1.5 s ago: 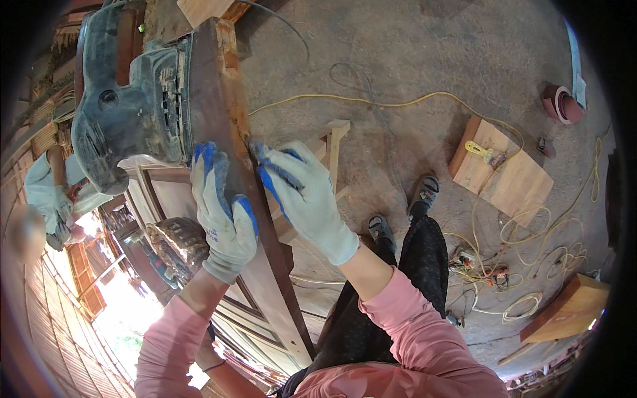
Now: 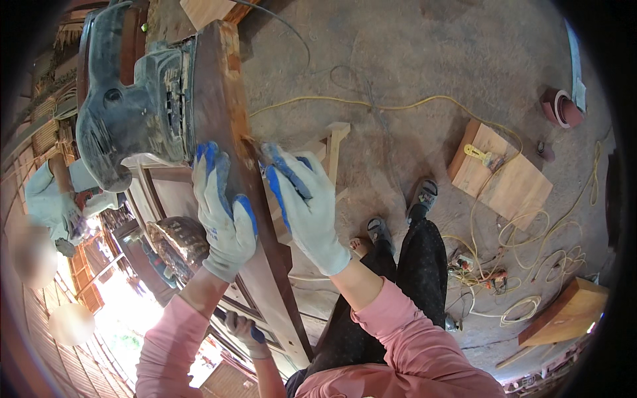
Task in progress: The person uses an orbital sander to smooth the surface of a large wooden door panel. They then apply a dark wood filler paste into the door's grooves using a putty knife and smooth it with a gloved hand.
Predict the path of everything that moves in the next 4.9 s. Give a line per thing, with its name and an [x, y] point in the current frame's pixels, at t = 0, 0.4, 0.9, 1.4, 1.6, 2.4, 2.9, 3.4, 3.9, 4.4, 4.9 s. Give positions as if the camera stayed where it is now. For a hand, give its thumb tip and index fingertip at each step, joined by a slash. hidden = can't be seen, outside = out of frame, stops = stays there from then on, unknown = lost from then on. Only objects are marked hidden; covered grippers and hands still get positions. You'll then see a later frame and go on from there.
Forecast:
small metal scraper blade: [262, 157] [249, 61] [254, 48] [254, 50] [241, 88] [242, 88] [250, 76] [269, 53] [263, 47] [261, 62] [264, 55]
right hand: [279, 167]/[274, 143] [261, 83]/[258, 67] [264, 72]/[259, 56] [260, 78]/[257, 61] [256, 105]/[251, 88] [259, 105]/[255, 86] [265, 91]/[262, 73] [273, 74]/[269, 56] [269, 68]/[263, 51] [274, 79]/[268, 63] [273, 84]/[269, 66]

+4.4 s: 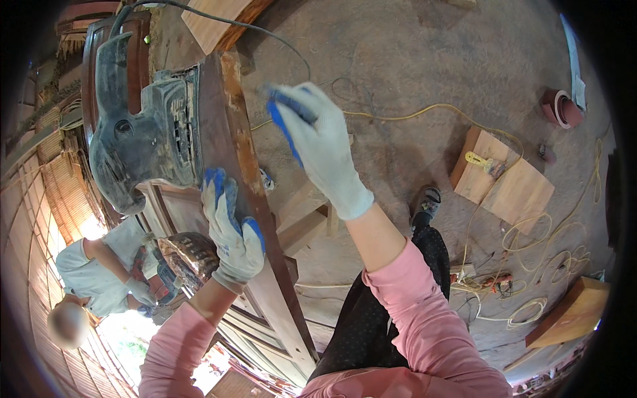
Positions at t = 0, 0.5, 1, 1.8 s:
small metal scraper blade: [263, 93] [265, 86] [242, 110] [422, 209]
left hand: [248, 218]/[227, 181] [249, 218]/[226, 180] [250, 217]/[227, 181] [263, 204]/[247, 169]
right hand: [275, 109]/[270, 93] [274, 115]/[270, 97] [261, 130]/[258, 109] [432, 216]/[425, 202]

